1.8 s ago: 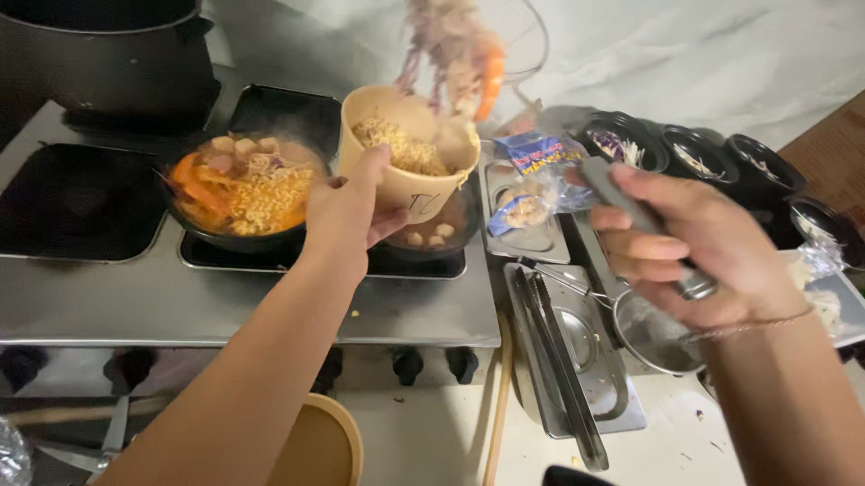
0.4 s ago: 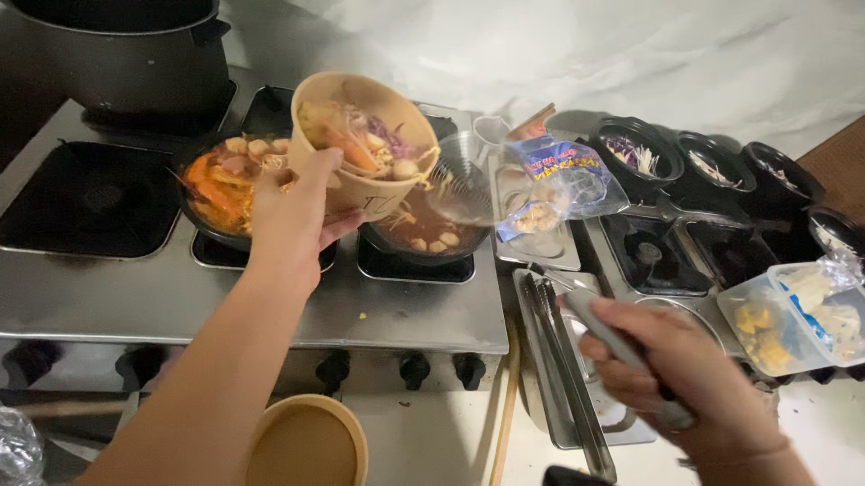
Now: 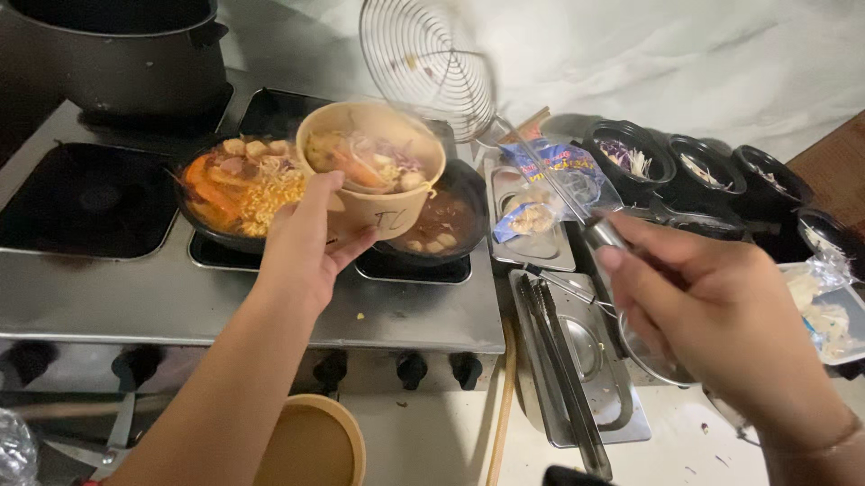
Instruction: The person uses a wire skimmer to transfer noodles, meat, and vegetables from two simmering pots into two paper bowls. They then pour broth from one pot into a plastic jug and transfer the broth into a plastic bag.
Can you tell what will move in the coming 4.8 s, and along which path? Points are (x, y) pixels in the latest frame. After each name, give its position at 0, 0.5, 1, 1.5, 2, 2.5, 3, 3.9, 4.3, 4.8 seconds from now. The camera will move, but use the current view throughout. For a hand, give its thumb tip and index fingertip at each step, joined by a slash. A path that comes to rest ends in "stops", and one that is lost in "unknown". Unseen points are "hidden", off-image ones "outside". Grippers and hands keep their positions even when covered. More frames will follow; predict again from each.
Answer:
wire skimmer with grey handle: (520, 146) (509, 257) (507, 192) (485, 191) (509, 167) (471, 240) (512, 200) (549, 143) (512, 185) (520, 180)
brown paper bowl marked TC: (372, 169) (331, 140) (315, 232) (298, 260) (311, 257) (289, 252) (337, 223) (414, 176) (408, 192) (402, 197)
left hand: (334, 175)/(334, 190) (332, 179)/(288, 180) (268, 265)/(282, 273) (248, 313)/(264, 308) (262, 307)/(276, 302) (239, 304)/(256, 294) (299, 255)/(296, 250) (375, 193)/(379, 205) (368, 210)/(371, 221) (365, 216)/(368, 222)
right hand: (627, 264)/(611, 245) (602, 353)/(593, 370) (575, 263)/(578, 233) (564, 212)/(546, 186) (566, 169)/(562, 162) (529, 261)/(528, 281) (586, 235)/(598, 271) (659, 236)/(667, 196) (618, 278)/(619, 239) (632, 287)/(634, 246)

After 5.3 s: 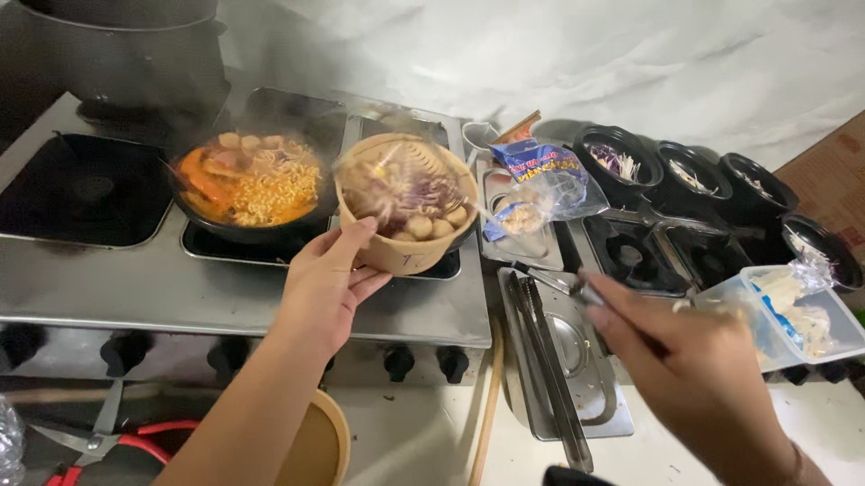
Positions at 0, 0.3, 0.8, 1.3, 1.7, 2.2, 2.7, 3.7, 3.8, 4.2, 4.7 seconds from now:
wire skimmer with grey handle: (497, 224) (501, 214) (502, 231) (536, 209) (475, 192) (481, 200) (493, 209) (516, 170) (538, 128) (517, 152) (492, 180)
brown paper bowl marked TC: (406, 203) (403, 206) (393, 231) (364, 287) (338, 337) (317, 324) (307, 318) (329, 195) (345, 180) (394, 175) (387, 177)
left hand: (362, 222)/(366, 228) (358, 228)/(363, 228) (345, 250)/(358, 254) (310, 321)/(325, 312) (287, 370)/(300, 360) (268, 354)/(283, 346) (251, 347)/(278, 350) (266, 203)/(292, 220) (289, 181)/(305, 197) (342, 171)/(349, 189) (346, 179)/(353, 200)
right hand: (599, 313)/(595, 270) (605, 298)/(607, 258) (600, 309)/(605, 275) (636, 319)/(635, 287) (524, 224)/(522, 218) (538, 232)/(536, 223) (552, 248)/(552, 230) (588, 221)/(574, 238) (622, 192)/(599, 205) (619, 239)/(616, 206) (581, 256)/(580, 218)

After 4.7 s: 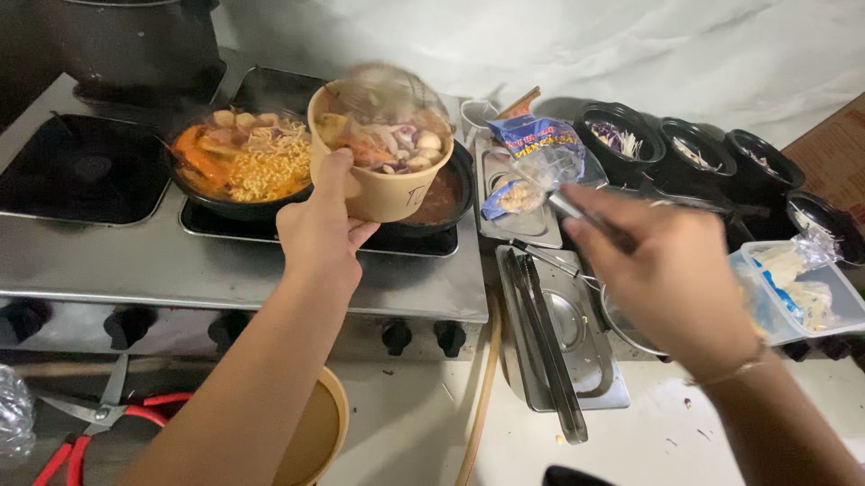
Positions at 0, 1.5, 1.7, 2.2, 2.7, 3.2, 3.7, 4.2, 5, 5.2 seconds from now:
wire skimmer with grey handle: (487, 151) (506, 251) (547, 242) outside outside (701, 383) (454, 227) (408, 150) (372, 126) (355, 129)
brown paper bowl marked TC: (381, 150) (405, 251) (415, 271) (575, 445) (660, 435) (687, 414) (687, 414) hidden hidden hidden
second brown paper bowl: (303, 424) (303, 424) (303, 424) (303, 424) (303, 424) (303, 424) (303, 424) (285, 408) (203, 367) (197, 374)
left hand: (340, 153)/(350, 177) (337, 270)/(352, 277) (345, 282)/(362, 288) (509, 420)/(505, 423) (615, 422)/(600, 427) (607, 424)/(607, 427) (223, 404)/(196, 388) (261, 428)/(272, 391) (195, 377)/(219, 351) (193, 383)/(223, 357)
right hand: (576, 226)/(576, 189) (640, 367)/(629, 321) (655, 403)/(644, 367) outside outside outside (502, 345)/(489, 319) (482, 203)/(481, 171) (458, 147)/(449, 125) (431, 143)/(421, 120)

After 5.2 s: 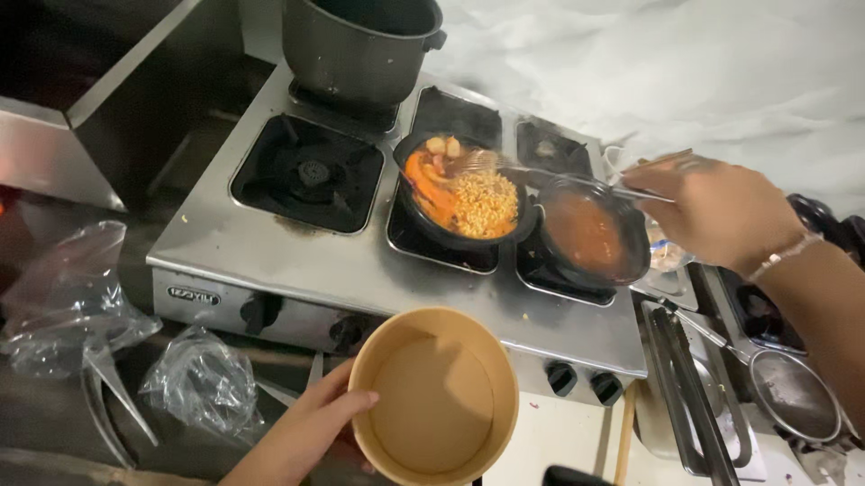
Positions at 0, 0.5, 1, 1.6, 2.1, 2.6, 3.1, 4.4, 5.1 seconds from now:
wire skimmer with grey handle: (554, 175) (569, 174) (533, 236) (505, 241) (500, 248) (521, 258) (547, 240) (605, 156) (597, 156)
second brown paper bowl: (434, 396) (430, 399) (421, 386) (342, 216) (322, 209) (345, 201) (360, 176) (485, 129) (485, 148)
left hand: (378, 389)/(384, 363) (376, 392)/(378, 369) (370, 368)/(370, 370) (333, 224)/(295, 207) (313, 216)/(275, 206) (318, 203)/(294, 197) (328, 175)/(301, 168) (454, 94)/(424, 114) (444, 126)/(420, 136)
right hand: (641, 207)/(628, 181) (629, 196)/(660, 205) (558, 254)/(583, 291) (527, 264)/(548, 302) (556, 280)/(560, 303) (594, 309)/(592, 342) (632, 294)/(631, 327) (697, 204)/(689, 252) (682, 248)/(690, 200)

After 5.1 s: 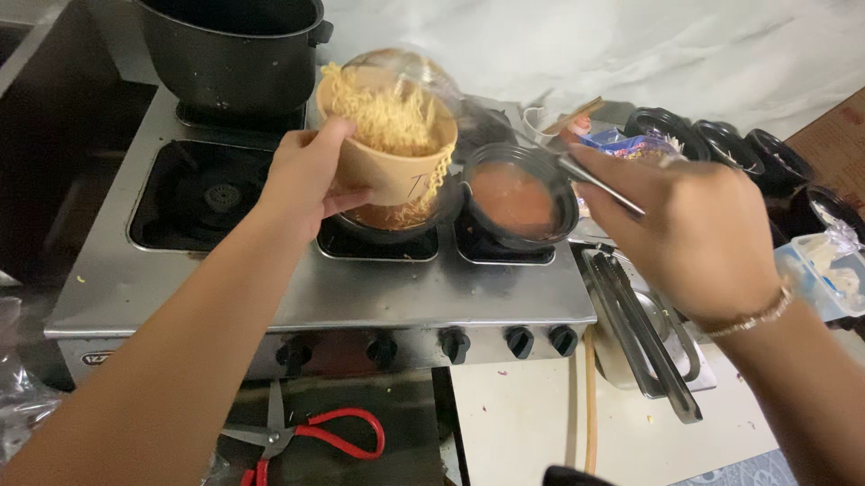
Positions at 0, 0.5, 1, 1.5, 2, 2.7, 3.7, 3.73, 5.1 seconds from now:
wire skimmer with grey handle: (497, 124) (501, 175) (488, 120) (586, 79) (484, 228) (513, 154) (445, 125) (446, 126) (465, 150)
second brown paper bowl: (388, 138) (411, 133) (403, 164) (380, 117) (337, 76) (293, 153) (251, 203) (250, 203) (265, 226)
left hand: (349, 122)/(331, 136) (348, 86)/(349, 115) (347, 108)/(347, 152) (327, 91)/(316, 109) (313, 81)/(270, 57) (243, 159)/(243, 171) (194, 222)/(202, 228) (192, 223)/(198, 228) (208, 242)/(218, 250)
right hand: (591, 198)/(589, 151) (564, 225)/(546, 227) (569, 163)/(558, 177) (641, 185)/(637, 170) (558, 296)/(535, 307) (575, 219)/(576, 188) (521, 175)/(517, 146) (522, 176)/(517, 147) (545, 171)/(532, 149)

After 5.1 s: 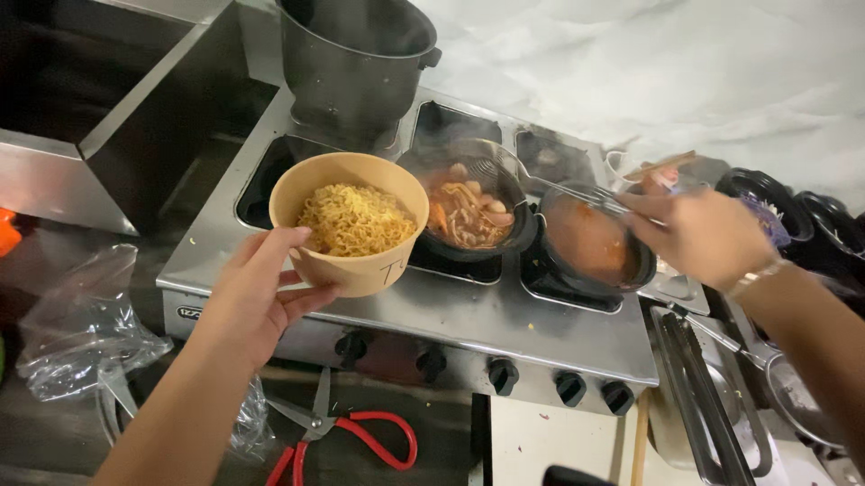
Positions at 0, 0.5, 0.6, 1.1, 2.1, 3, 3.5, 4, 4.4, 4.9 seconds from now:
wire skimmer with grey handle: (546, 184) (535, 164) (536, 166) (552, 179) (521, 254) (548, 240) (641, 126) (597, 186) (647, 129) (593, 158)
second brown paper bowl: (349, 223) (356, 226) (358, 226) (352, 229) (343, 234) (359, 204) (434, 155) (469, 166) (475, 173) (457, 169)
left hand: (301, 229)/(303, 237) (306, 230)/(310, 236) (310, 230)/(313, 238) (301, 234)/(306, 240) (293, 242)/(296, 246) (319, 206)/(303, 206) (410, 146)/(378, 146) (444, 153)/(415, 155) (437, 159)/(423, 162) (415, 161)/(400, 169)
right hand: (627, 217)/(617, 193) (623, 199)/(610, 178) (619, 195)/(601, 173) (651, 206)/(638, 191) (567, 293)/(557, 297) (621, 283)/(622, 309) (748, 182)/(709, 212) (695, 244)/(687, 230) (748, 208)/(757, 178) (706, 246)/(714, 210)

